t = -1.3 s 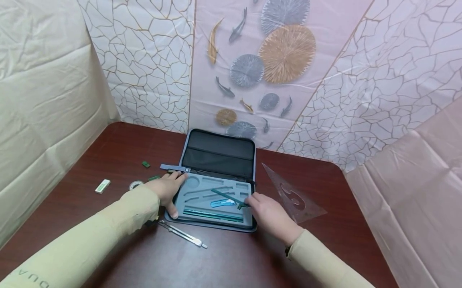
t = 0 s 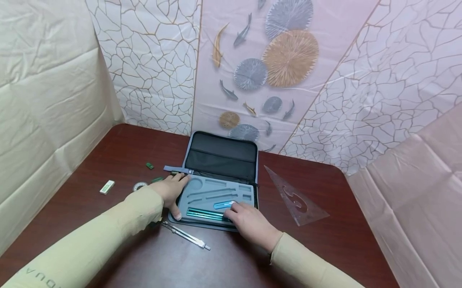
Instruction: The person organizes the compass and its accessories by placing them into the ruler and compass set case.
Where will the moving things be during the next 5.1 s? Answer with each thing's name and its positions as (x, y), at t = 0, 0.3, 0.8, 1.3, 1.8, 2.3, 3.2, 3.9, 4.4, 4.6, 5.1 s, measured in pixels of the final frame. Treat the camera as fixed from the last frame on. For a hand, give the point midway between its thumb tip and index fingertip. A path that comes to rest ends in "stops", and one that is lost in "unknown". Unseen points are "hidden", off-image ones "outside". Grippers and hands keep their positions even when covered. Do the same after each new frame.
clear plastic set square: (297, 202) (297, 202) (297, 202) (297, 202) (297, 202) (297, 202) (291, 197) stops
right hand: (232, 215) (231, 215) (231, 216) (230, 217) (230, 218) (235, 213) (294, 192) (300, 201) stops

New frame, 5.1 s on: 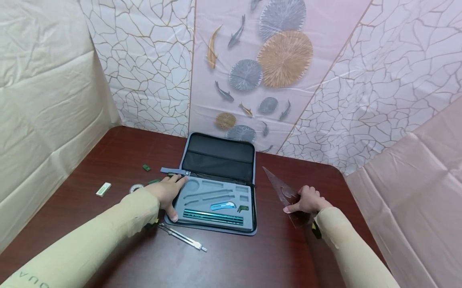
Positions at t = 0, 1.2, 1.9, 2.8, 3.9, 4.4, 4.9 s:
clear plastic set square: (289, 198) (293, 198) (291, 195) (249, 149) (234, 149) (229, 151) (228, 153)
left hand: (190, 195) (192, 176) stops
right hand: (296, 201) (304, 198) (305, 192) (259, 137) (252, 139) (244, 145) (243, 150)

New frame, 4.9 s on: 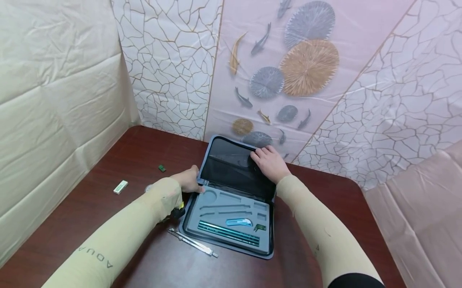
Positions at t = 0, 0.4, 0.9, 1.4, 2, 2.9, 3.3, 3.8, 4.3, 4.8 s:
clear plastic set square: (244, 158) (244, 160) (241, 169) (243, 174) (245, 177) stops
right hand: (258, 156) (259, 157) (254, 165) (258, 165) (283, 160) (285, 157) (286, 158) (283, 164) (278, 195) (277, 193)

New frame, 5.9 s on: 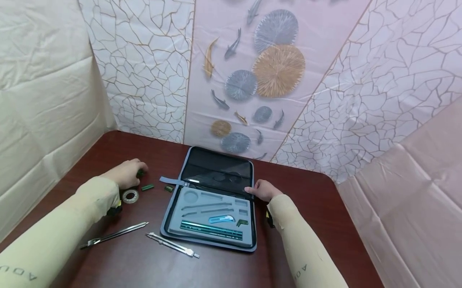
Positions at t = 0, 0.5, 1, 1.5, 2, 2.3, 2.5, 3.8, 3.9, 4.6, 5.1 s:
left hand: (150, 175) (150, 176) (149, 176) (151, 174) (172, 171) (199, 182) (205, 185) (226, 195) (226, 195) (224, 200) (223, 203)

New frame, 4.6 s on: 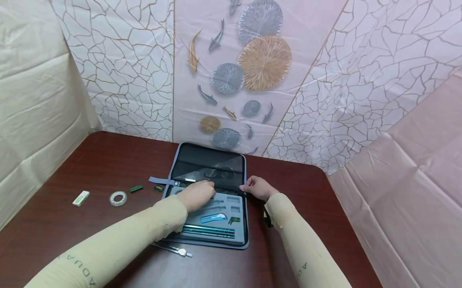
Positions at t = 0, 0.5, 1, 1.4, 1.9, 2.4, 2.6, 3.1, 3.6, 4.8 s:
slim green lead box: (136, 188) (136, 188) (136, 188) (137, 187) (138, 186) (139, 186) (140, 186) (141, 186) hidden (199, 192)
left hand: (215, 197) (214, 200) (200, 185) (170, 182) (149, 185) (144, 186) (144, 186) (145, 185) (150, 182) (204, 191)

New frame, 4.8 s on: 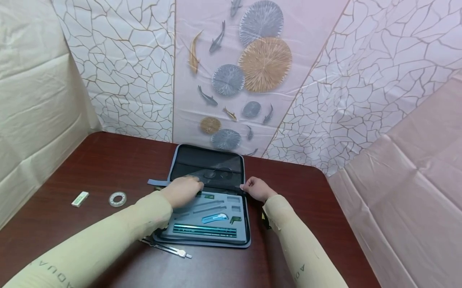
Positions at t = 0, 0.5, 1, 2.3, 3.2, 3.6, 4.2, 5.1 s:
small roll of clear tape: (117, 199) (117, 199) (117, 199) hidden (119, 198) (121, 197) (122, 197) (156, 194)
left hand: (204, 191) (207, 193) (207, 195) (165, 188) (126, 192) (132, 195) (131, 196) (163, 193)

